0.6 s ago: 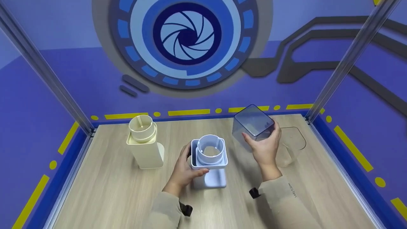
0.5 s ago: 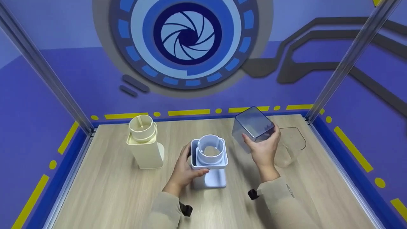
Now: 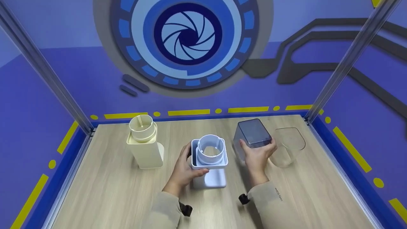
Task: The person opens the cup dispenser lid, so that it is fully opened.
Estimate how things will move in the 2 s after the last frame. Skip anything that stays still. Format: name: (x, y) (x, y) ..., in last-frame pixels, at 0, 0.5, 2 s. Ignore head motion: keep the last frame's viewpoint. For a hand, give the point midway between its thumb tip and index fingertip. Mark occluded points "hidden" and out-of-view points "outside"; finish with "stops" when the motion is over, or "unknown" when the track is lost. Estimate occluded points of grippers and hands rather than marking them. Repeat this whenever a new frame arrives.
light blue cup dispenser base: (210, 160) (210, 161) (208, 142)
left hand: (204, 157) (204, 157) (201, 140)

